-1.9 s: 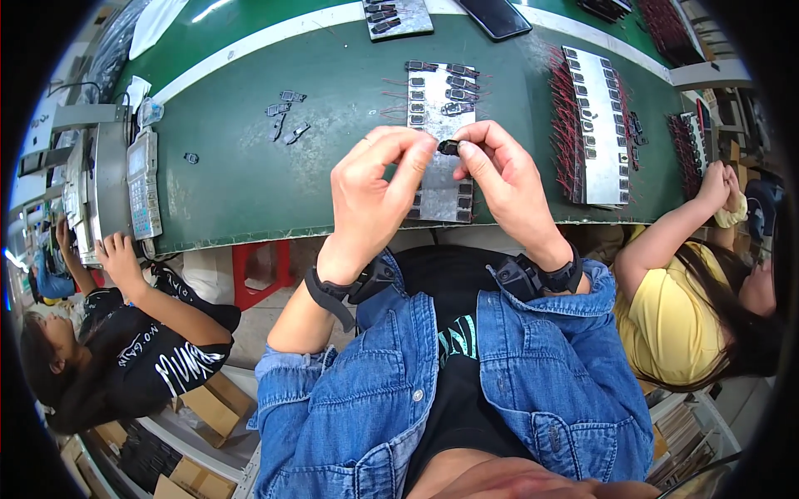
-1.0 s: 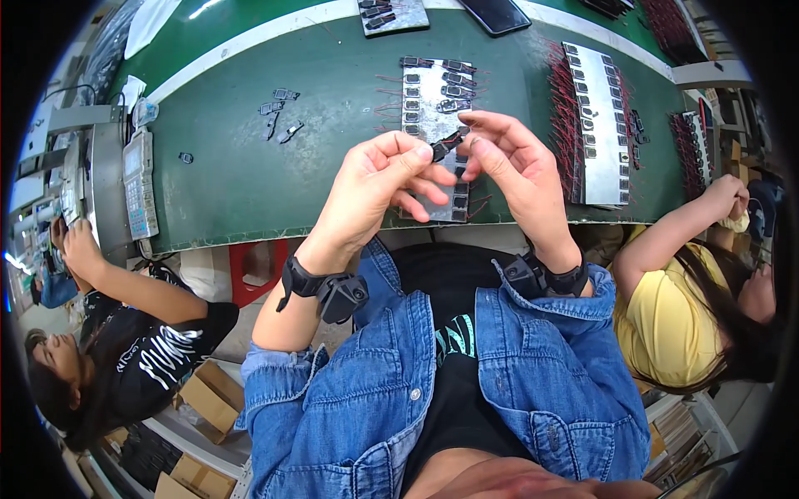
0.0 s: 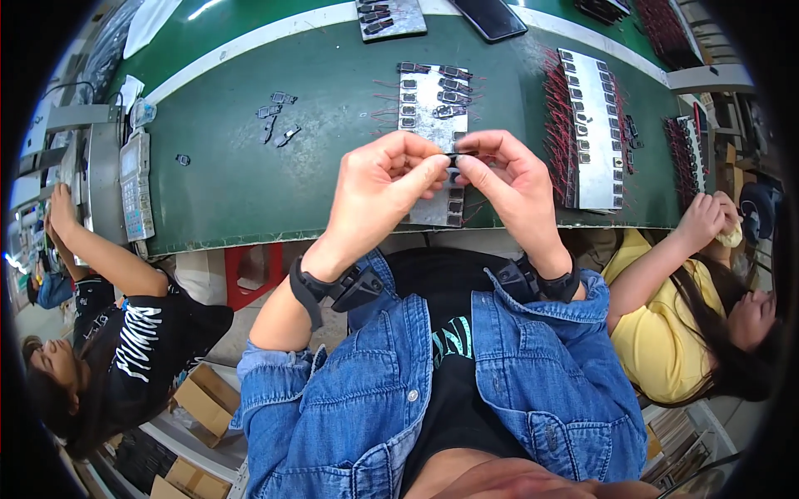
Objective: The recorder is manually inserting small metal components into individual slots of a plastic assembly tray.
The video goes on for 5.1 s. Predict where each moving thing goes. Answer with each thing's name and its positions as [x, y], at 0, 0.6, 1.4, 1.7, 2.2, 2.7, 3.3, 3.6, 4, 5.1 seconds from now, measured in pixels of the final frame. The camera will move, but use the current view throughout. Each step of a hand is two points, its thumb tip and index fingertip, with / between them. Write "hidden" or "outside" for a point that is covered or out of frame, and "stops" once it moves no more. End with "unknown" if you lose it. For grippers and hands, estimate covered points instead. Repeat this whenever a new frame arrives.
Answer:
black plastic housing: [454, 156] [448, 113] [450, 126] stops
black plastic housing: [287, 136] [287, 136] [287, 136] [285, 135] [404, 162] [430, 160] [433, 163] [439, 170] [442, 179] [436, 123]
small wired metal component: hidden [459, 143] [487, 173] [485, 175] [440, 174] [456, 156] [438, 163] [443, 169] [445, 177] [440, 125]
left hand: [438, 158]/[440, 155] [425, 120]/[418, 116] [407, 127]/[402, 118] [282, 139]/[279, 136] [387, 169]/[377, 161] [424, 173]/[426, 145] [432, 177]/[432, 149] [437, 182]/[433, 160] [437, 190]/[436, 170] [416, 128]/[414, 119]
right hand: [465, 157]/[462, 141] [475, 146]/[477, 133] [495, 179]/[496, 168] [492, 182]/[487, 166] [450, 176]/[440, 160] [468, 168]/[460, 154] [453, 164]/[446, 152] [454, 170]/[451, 149] [456, 180]/[450, 153] [474, 158]/[473, 144]

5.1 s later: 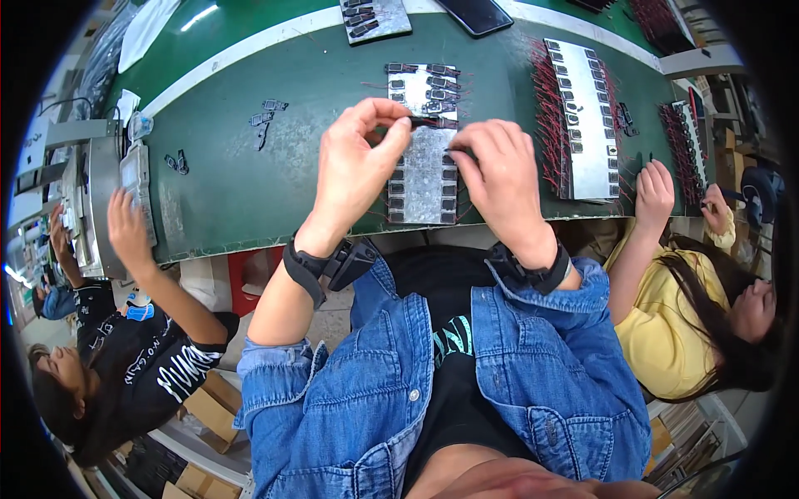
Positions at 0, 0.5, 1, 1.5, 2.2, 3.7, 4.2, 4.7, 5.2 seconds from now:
black plastic housing: [426, 121] [436, 136] stops
black plastic housing: [275, 105] [275, 105] [279, 104] [317, 99] [434, 156] [431, 158] [432, 164] [438, 187] [433, 141]
small wired metal component: [449, 152] [472, 158] [494, 163] [469, 174] [440, 153] [437, 157] [437, 163] [441, 187] [438, 140]
left hand: [407, 126]/[405, 117] [425, 138]/[422, 131] [274, 105]/[273, 103] [302, 106]/[302, 97] [422, 154]/[431, 141] [419, 155]/[428, 141] [422, 171]/[419, 145] [423, 188]/[427, 174] [413, 143]/[414, 133]
right hand: [467, 154]/[464, 140] [485, 168]/[487, 156] [499, 168]/[497, 159] [480, 174]/[475, 163] [452, 161]/[447, 151] [453, 166]/[445, 149] [446, 175]/[444, 158] [460, 193]/[459, 178] [458, 168]/[457, 155]

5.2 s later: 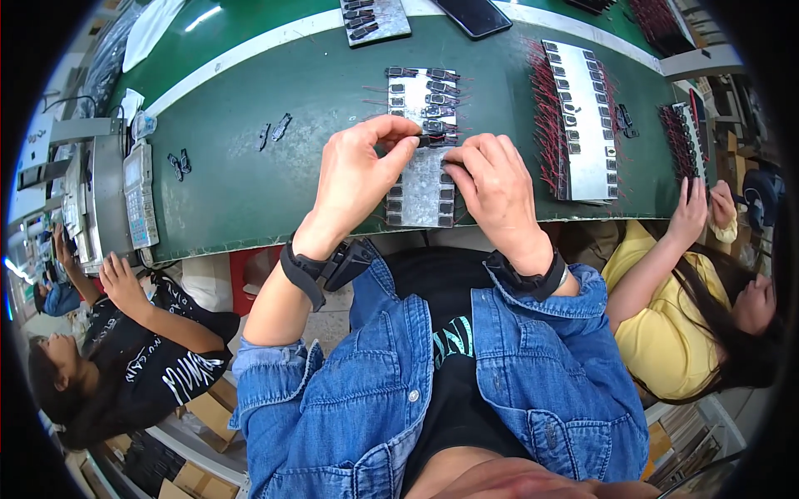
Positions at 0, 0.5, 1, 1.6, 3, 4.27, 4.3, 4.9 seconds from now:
black plastic housing: [431, 141] [439, 156] stops
black plastic housing: [282, 126] [282, 126] [281, 123] [419, 156] [434, 158] [434, 170] [432, 170] [431, 176]
small wired metal component: [446, 163] [475, 164] [493, 168] [440, 161] [445, 162] [438, 168] [436, 169] [435, 176]
left hand: [410, 143]/[412, 134] [426, 154]/[426, 149] [288, 123]/[284, 119] [402, 175]/[425, 152] [410, 168]/[425, 148] [431, 181]/[432, 152] [430, 182]/[432, 152] [428, 189]/[432, 164]
right hand: [456, 168]/[455, 155] [484, 172]/[491, 164] [502, 175]/[501, 160] [450, 160]/[439, 153] [457, 159]/[447, 151] [446, 167]/[441, 160] [446, 167]/[440, 160] [447, 175]/[440, 164]

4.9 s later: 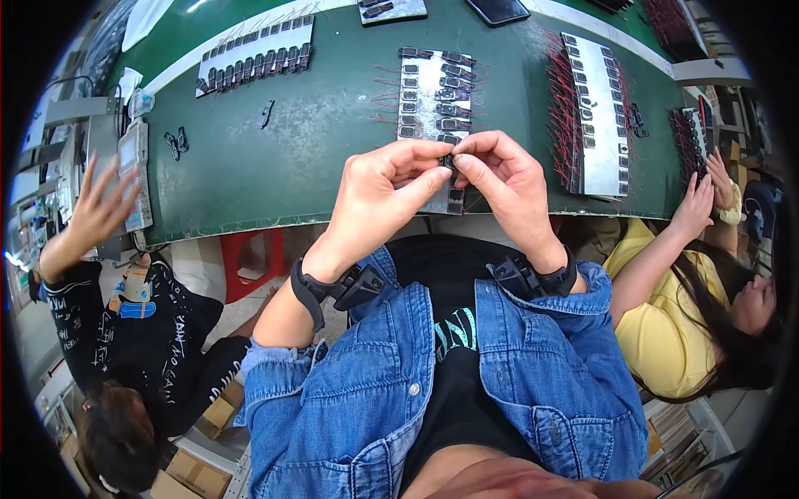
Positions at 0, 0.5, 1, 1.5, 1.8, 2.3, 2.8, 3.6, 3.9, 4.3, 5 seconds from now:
black plastic housing: [448, 161] [450, 165] [460, 174] [463, 193] [424, 148] [439, 150] [451, 155] stops
black plastic housing: [267, 114] [267, 114] [267, 114] [267, 114] [267, 114] [267, 114] [267, 114] [263, 113] [284, 122] [323, 127] [421, 149]
small wired metal component: [451, 161] [452, 166] [462, 174] [465, 193] hidden hidden hidden hidden hidden hidden hidden
small wired metal component: [460, 166] [460, 166] [460, 166] [460, 166] [460, 166] [460, 164] [494, 174] [484, 164] [479, 174] [435, 153] [446, 144]
left hand: [443, 174]/[448, 149] [444, 177]/[449, 153] [447, 181]/[458, 165] [450, 199]/[452, 186] [403, 151]/[405, 137] [420, 152]/[419, 142] [435, 157]/[434, 145] [266, 123]/[257, 120] [285, 133]/[277, 130] [376, 152]/[376, 143] [420, 169]/[420, 141]
right hand: [462, 161]/[455, 149] [462, 174]/[461, 156] [465, 184]/[466, 165] [471, 204]/[467, 187] [488, 160]/[484, 146] [476, 172]/[474, 158] [500, 179]/[507, 173] [498, 175]/[498, 157] [488, 175]/[483, 154] [451, 151]/[440, 139] [463, 152]/[459, 138]

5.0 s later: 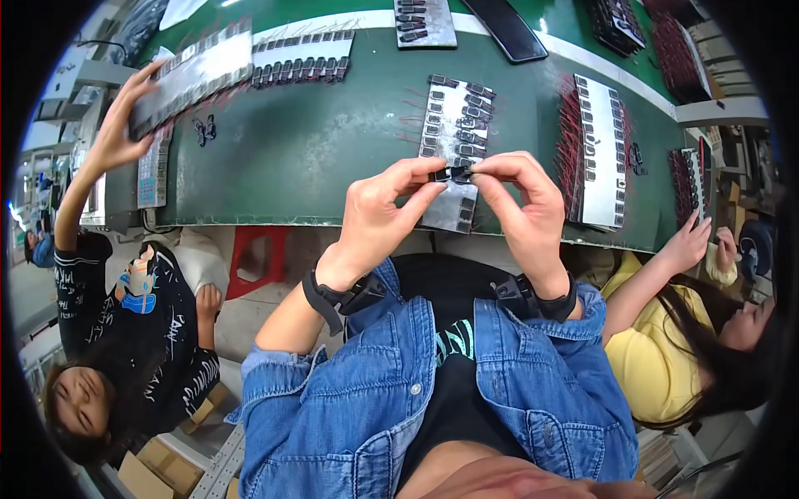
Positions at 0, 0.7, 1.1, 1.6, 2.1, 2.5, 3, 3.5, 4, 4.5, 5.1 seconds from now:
black plastic housing: [443, 175] [448, 190] [455, 196] [454, 201] [454, 204] [453, 204] [457, 229] [457, 201] [458, 207] [419, 164] [460, 198]
small wired metal component: [463, 172] [453, 191] [458, 196] [457, 200] [456, 203] [455, 203] [459, 229] [459, 201] [460, 207] hidden hidden
small wired metal component: [468, 208] [468, 208] [468, 208] [468, 208] [468, 208] [468, 208] [468, 208] [468, 208] [473, 204] [478, 200] [498, 205]
left hand: [437, 191]/[440, 167] [444, 203]/[448, 178] [449, 208]/[450, 186] [448, 210]/[451, 191] [447, 204]/[451, 191] [446, 205]/[449, 194] [447, 234]/[444, 225] [438, 201]/[440, 194] [445, 213]/[454, 200] [406, 172]/[409, 160] [447, 198]/[448, 190]
right hand: [477, 180]/[474, 168] [464, 192]/[460, 182] [468, 197]/[466, 184] [466, 206]/[465, 190] [462, 206]/[463, 184] [462, 206]/[469, 194] [467, 237]/[467, 232] [486, 206]/[485, 187] [470, 205]/[466, 187] [490, 206]/[491, 189] [501, 212]/[505, 204]

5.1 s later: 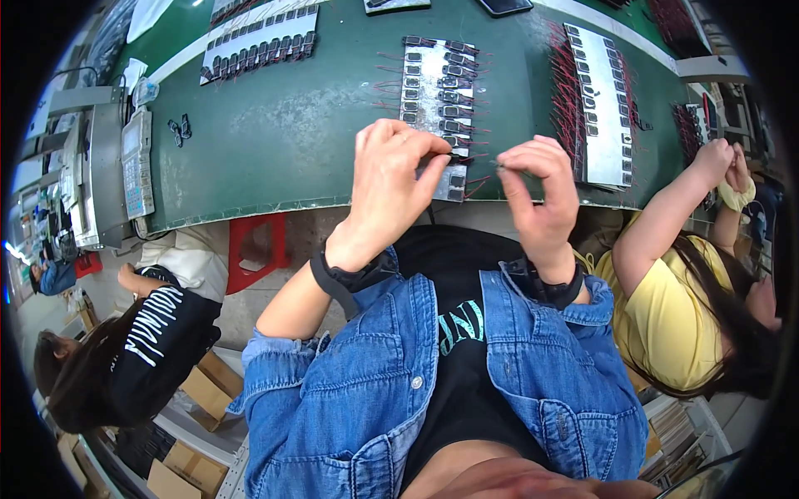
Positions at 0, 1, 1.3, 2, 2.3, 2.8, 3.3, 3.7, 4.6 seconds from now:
black plastic housing: hidden hidden [307, 135] [325, 137] [330, 154] [339, 150] [437, 150] [416, 148] [441, 151]
small wired metal component: [497, 163] [524, 156] [514, 160] [490, 166] [457, 179] [471, 179] [446, 158] [423, 147] [445, 151]
left hand: [441, 161]/[441, 152] [294, 138]/[267, 98] [314, 144]/[296, 109] [315, 153]/[305, 143] [320, 146]/[316, 138] [317, 157]/[323, 140] [415, 165]/[418, 141] [402, 157]/[406, 132] [433, 165]/[440, 137]
right hand: [501, 171]/[504, 161] [529, 157]/[526, 145] [518, 161]/[517, 151] [499, 169]/[495, 158] [469, 174]/[461, 164] [478, 180]/[472, 168] [454, 171]/[450, 158] [448, 158]/[451, 146] [458, 150]/[455, 137]

